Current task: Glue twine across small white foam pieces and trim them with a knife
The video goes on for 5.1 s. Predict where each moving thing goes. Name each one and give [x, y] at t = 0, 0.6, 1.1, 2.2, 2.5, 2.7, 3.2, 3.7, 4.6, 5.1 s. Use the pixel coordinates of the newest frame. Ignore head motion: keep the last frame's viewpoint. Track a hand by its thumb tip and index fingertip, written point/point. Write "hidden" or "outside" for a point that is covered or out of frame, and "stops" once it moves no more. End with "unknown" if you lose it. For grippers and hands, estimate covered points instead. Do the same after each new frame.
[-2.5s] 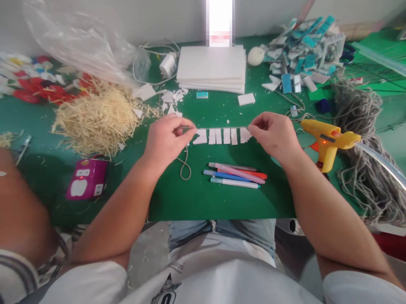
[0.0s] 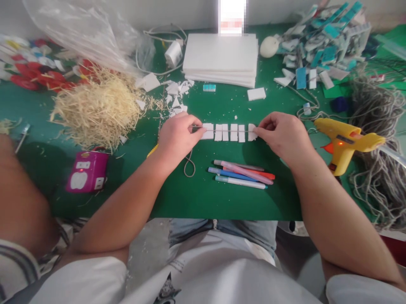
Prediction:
long grey twine: [191, 155] [191, 157] [191, 160] [224, 152] [199, 184] [201, 184] [204, 187] [205, 184] [221, 162] [251, 154]
yellow utility knife: [152, 152] [152, 152] [152, 152] [152, 152] [152, 152] [152, 152] [191, 101] [207, 110] [217, 149] [222, 151]
left hand: [199, 129]/[200, 129] [204, 130]/[207, 128] [206, 126]/[209, 131] [218, 161]/[223, 161] [191, 168]/[187, 152] [175, 153]/[172, 139] [190, 119]/[196, 110] [207, 119]/[209, 119] [210, 161]/[207, 164] [214, 160]/[214, 162]
right hand: [255, 132]/[260, 133] [255, 132]/[260, 132] [257, 132]/[259, 133] [232, 155]/[232, 160] [233, 162]/[232, 169] [232, 163]/[230, 170] [239, 144]/[238, 150] [243, 140]/[242, 143] [253, 127]/[251, 130] [252, 132]/[243, 125]

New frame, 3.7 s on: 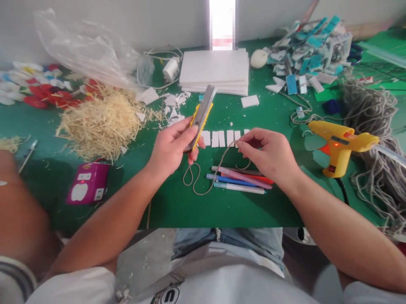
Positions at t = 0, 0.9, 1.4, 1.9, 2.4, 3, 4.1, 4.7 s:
long grey twine: [202, 191] [219, 168] [247, 158] [248, 160] [251, 155] [235, 172] [233, 161] [220, 170]
yellow utility knife: [200, 118] [213, 155] [218, 157] [217, 157] [219, 160] [217, 160] [218, 152] [220, 148]
left hand: [201, 127]/[204, 127] [206, 167]/[204, 170] [210, 166]/[211, 168] [210, 168]/[211, 168] [213, 171]/[215, 173] [213, 172]/[216, 173] [220, 172]/[219, 155] [209, 156]/[213, 143]
right hand: [238, 145]/[237, 148] [247, 132]/[245, 135] [245, 137]/[237, 131] [244, 134]/[239, 124] [245, 136]/[239, 126] [243, 134]/[236, 127] [236, 145]/[233, 124] [232, 146]/[238, 149]

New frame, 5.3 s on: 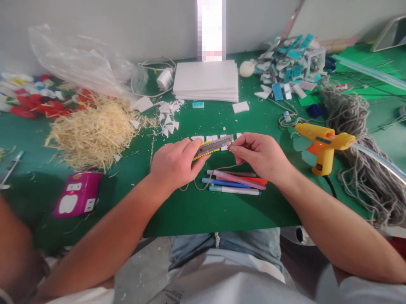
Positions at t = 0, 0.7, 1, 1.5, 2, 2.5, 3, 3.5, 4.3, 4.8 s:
long grey twine: [209, 179] [205, 180] [204, 180] [204, 180] [205, 180] [185, 160] [184, 161] [192, 162] [185, 181] [185, 181]
short grey twine piece: hidden hidden hidden hidden hidden hidden hidden [259, 127] [247, 145] [245, 141]
yellow utility knife: [211, 148] [187, 122] [188, 129] [191, 133] [180, 163] [182, 176] stops
left hand: [205, 152]/[201, 144] [180, 134]/[182, 131] [190, 140]/[188, 132] [189, 146]/[191, 130] [178, 170]/[176, 166] [235, 171]/[231, 169] [236, 169]/[236, 162] [177, 155]/[177, 162] [251, 142]/[242, 145] [249, 133]/[246, 137]
right hand: [229, 148]/[233, 154] [238, 133]/[242, 139] [236, 136]/[241, 141] [234, 138]/[239, 141] [235, 136]/[239, 138] [225, 156]/[231, 156] [225, 154]/[232, 155] [248, 122]/[256, 128] [241, 128]/[246, 127] [249, 120]/[252, 123]

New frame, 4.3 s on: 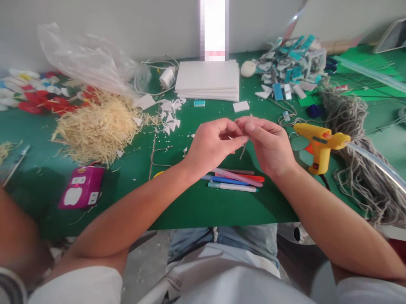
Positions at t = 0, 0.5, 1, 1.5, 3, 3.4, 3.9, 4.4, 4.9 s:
short grey twine piece: [245, 142] [243, 139] [229, 131] [230, 137] [219, 140] stops
left hand: [248, 140]/[239, 142] [247, 131]/[244, 135] [212, 132]/[215, 133] [214, 138]/[217, 139] [191, 144]/[202, 136] [192, 145]/[201, 140] [199, 143]/[201, 142] [198, 149]/[200, 138] [199, 149]/[201, 135]
right hand: [239, 126]/[244, 125] [247, 119]/[250, 122] [241, 132]/[241, 133] [243, 137]/[238, 139] [237, 136]/[230, 135] [239, 134]/[233, 134] [241, 132]/[235, 131] [245, 135]/[238, 134] [233, 148]/[228, 127]

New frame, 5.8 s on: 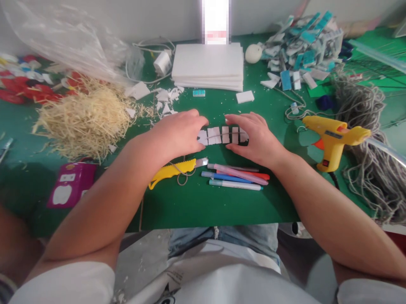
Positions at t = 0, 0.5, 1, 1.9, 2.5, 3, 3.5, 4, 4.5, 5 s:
left hand: [198, 144]/[201, 129] [198, 144]/[202, 129] [199, 145]/[203, 129] [200, 144]/[203, 129] [199, 141]/[204, 128] [207, 133]/[209, 134] [206, 133]/[207, 137] [204, 130]/[205, 134] [195, 133]/[198, 131] [201, 134]/[202, 138]
right hand: [230, 144]/[220, 120] [231, 143]/[220, 121] [236, 138]/[228, 120] [222, 142]/[209, 114] [222, 137]/[214, 122] [250, 122]/[244, 116] [248, 121]/[243, 116] stops

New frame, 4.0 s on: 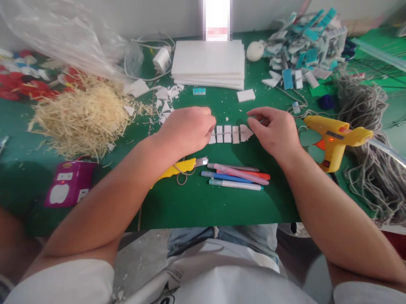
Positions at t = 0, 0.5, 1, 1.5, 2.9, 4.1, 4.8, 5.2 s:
left hand: [204, 129]/[205, 133] [195, 132]/[198, 130] [201, 133]/[202, 137] [198, 132]/[201, 134] [199, 141]/[211, 122] [199, 141]/[209, 125] [189, 126]/[194, 130] [209, 130]/[210, 134]
right hand: [248, 121]/[243, 117] [248, 122]/[242, 118] [247, 122]/[242, 118] [247, 122]/[242, 118] [236, 140]/[228, 117] [263, 163]/[249, 145] [252, 107]/[248, 100] [255, 108]/[248, 100]

